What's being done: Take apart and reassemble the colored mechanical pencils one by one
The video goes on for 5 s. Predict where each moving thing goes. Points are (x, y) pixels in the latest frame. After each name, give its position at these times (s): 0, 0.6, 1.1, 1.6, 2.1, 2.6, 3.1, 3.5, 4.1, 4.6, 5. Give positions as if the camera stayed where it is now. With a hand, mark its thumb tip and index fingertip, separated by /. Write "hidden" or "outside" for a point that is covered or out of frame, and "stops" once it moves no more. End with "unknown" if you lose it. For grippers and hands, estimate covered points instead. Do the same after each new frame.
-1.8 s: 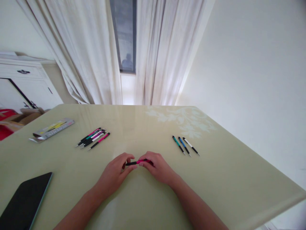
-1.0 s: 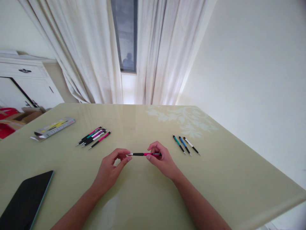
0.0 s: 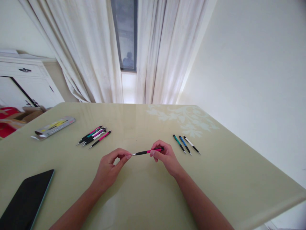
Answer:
pink pencil upper barrel: (155, 150) (149, 156) (146, 156) (143, 157) (144, 155) (157, 145) (159, 145) (161, 146) (164, 147) stops
black pencil grip section: (141, 153) (136, 157) (136, 159) (135, 159) (133, 159) (124, 158) (128, 158) (126, 155) (131, 158) (150, 145) (149, 147)
thin dark refill: hidden hidden hidden hidden hidden (133, 154) (136, 156) (141, 151) stops
left hand: (129, 155)/(130, 156) (132, 156)/(132, 161) (134, 159)/(137, 159) (133, 159)/(139, 156) (133, 155)/(138, 152) (131, 155)/(134, 155) (134, 157)/(138, 156) (131, 154)/(133, 153) (135, 158)/(136, 159) (135, 157)/(135, 151) (129, 154)/(134, 154)
right hand: (150, 151)/(153, 150) (144, 158)/(143, 157) (143, 158)/(140, 158) (143, 159)/(138, 159) (144, 156)/(139, 157) (155, 146)/(154, 145) (147, 152)/(148, 150) (151, 149)/(150, 150) (139, 160)/(139, 157) (152, 149)/(151, 150) (138, 176)/(140, 176)

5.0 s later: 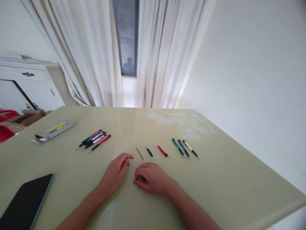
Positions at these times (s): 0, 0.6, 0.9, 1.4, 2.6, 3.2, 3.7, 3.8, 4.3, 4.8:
pink pencil upper barrel: (163, 151) (163, 151) (163, 151) (163, 151) (163, 151) (163, 151) (163, 151) (162, 151) (158, 149) (156, 149)
black pencil grip section: (149, 151) (149, 151) (149, 151) hidden (137, 162) (133, 157) (137, 163) (136, 159) (133, 155) (133, 156)
thin dark refill: (140, 153) (138, 155) (136, 162) (143, 175) (139, 167) (145, 157) (144, 155) (143, 155) (143, 151) (141, 152)
left hand: (128, 158)/(133, 159) (130, 159)/(133, 158) (132, 162)/(135, 163) (143, 180)/(142, 171) (135, 165)/(135, 168) (129, 159)/(133, 157) (134, 164)/(137, 164) (133, 162)/(136, 162) (130, 158)/(131, 157) (130, 159)/(131, 157)
right hand: (136, 181)/(139, 181) (145, 157)/(145, 158) (144, 160)/(144, 162) (146, 154)/(144, 153) (141, 167)/(139, 159) (148, 158)/(149, 153) (143, 156)/(145, 153) (150, 150)/(152, 149) (156, 149)/(157, 149) (155, 150)/(155, 150)

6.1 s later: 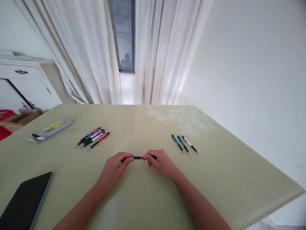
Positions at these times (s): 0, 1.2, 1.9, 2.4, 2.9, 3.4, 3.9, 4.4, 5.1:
pink pencil upper barrel: (147, 158) (148, 158) (157, 146) (185, 138) (182, 140) stops
black pencil grip section: (137, 158) (136, 158) (144, 151) (167, 150) (188, 148) stops
pink pencil upper barrel: (103, 137) (103, 137) (103, 137) (106, 139) (142, 154) (144, 159) stops
black pencil grip section: (94, 145) (94, 145) (94, 145) (97, 144) (131, 157) (136, 159) (136, 162) (135, 163) (133, 162)
left hand: (132, 158)/(134, 158) (131, 157)/(133, 160) (131, 156)/(133, 152) (99, 147)/(96, 143) (130, 156)/(130, 156) (133, 160)/(134, 160) (134, 161)/(133, 164) (135, 162)/(134, 164) (135, 163)/(135, 163)
right hand: (145, 156)/(146, 165) (145, 155)/(146, 165) (152, 147)/(156, 145) (184, 136)/(182, 138) (144, 155)/(144, 149) (141, 161)/(141, 163) stops

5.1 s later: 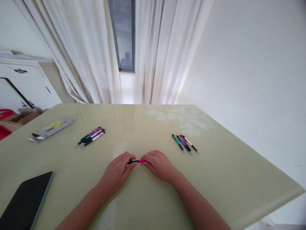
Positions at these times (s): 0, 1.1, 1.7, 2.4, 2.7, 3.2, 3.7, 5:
pink pencil upper barrel: (144, 161) (147, 158) (156, 149) (149, 156) (149, 156) (149, 157) (147, 157) (172, 138)
black pencil grip section: (133, 162) hidden (125, 155) hidden hidden hidden hidden hidden
thin dark refill: hidden (137, 158) (134, 152) (138, 158) (138, 158) hidden hidden hidden
left hand: (136, 162)/(135, 163) (130, 158)/(137, 159) (131, 154)/(131, 155) (134, 161)/(140, 158) (133, 162)/(141, 157) (133, 164)/(143, 157) (130, 164)/(141, 156) (132, 158)/(137, 153)
right hand: (142, 163)/(143, 163) (144, 159)/(145, 160) (150, 151)/(152, 154) (144, 158)/(145, 159) (145, 158)/(146, 158) (145, 159)/(145, 159) (146, 160)/(144, 161) (170, 141)/(171, 140)

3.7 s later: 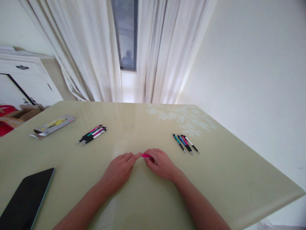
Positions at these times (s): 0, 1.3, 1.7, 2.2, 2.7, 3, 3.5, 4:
pink pencil upper barrel: (148, 156) (172, 138) (169, 141) (171, 142) stops
thin dark refill: hidden hidden (138, 155) (143, 153) (142, 157) (155, 143) (154, 147) (154, 147)
left hand: (131, 162)/(142, 155) (132, 157)/(138, 152) (135, 158)/(138, 156) (134, 158)/(134, 159) (135, 158)/(134, 161) (133, 156)/(136, 155) (137, 160)/(137, 157) (135, 162)/(138, 161)
right hand: (146, 159)/(144, 159) (171, 140)/(171, 139) (165, 143)/(166, 142) (153, 149)/(153, 152) (149, 154)/(148, 158) (159, 146)/(158, 148) (148, 153)/(148, 153) (140, 164)/(135, 165)

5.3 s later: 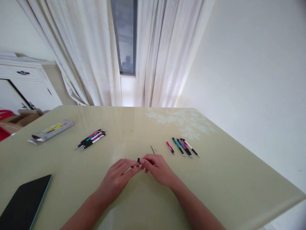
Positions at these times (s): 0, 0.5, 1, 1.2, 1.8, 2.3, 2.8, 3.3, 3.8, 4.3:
black pencil grip section: (139, 161) (162, 146) (162, 149) (162, 149) (162, 149) (162, 149) (162, 149) (162, 148) (145, 155) (144, 152)
thin dark refill: (153, 150) (153, 150) (153, 150) (154, 152) (131, 166) (129, 155) (134, 158) (129, 155) (128, 155) (127, 153)
left hand: (136, 171)/(142, 169) (131, 161)/(133, 159) (137, 167)/(147, 165) (151, 165)/(159, 162) (136, 162)/(138, 161) (122, 149)/(120, 150) (132, 155)/(130, 156) (131, 155)/(131, 152) (131, 154)/(130, 151) (129, 153)/(128, 150)
right hand: (142, 160)/(142, 167) (160, 147)/(162, 148) (157, 149)/(157, 150) (156, 149)/(155, 151) (152, 151)/(151, 149) (143, 163)/(140, 163) (141, 162)/(139, 162) (162, 149)/(159, 147) (148, 151)/(148, 150) (147, 152)/(149, 151)

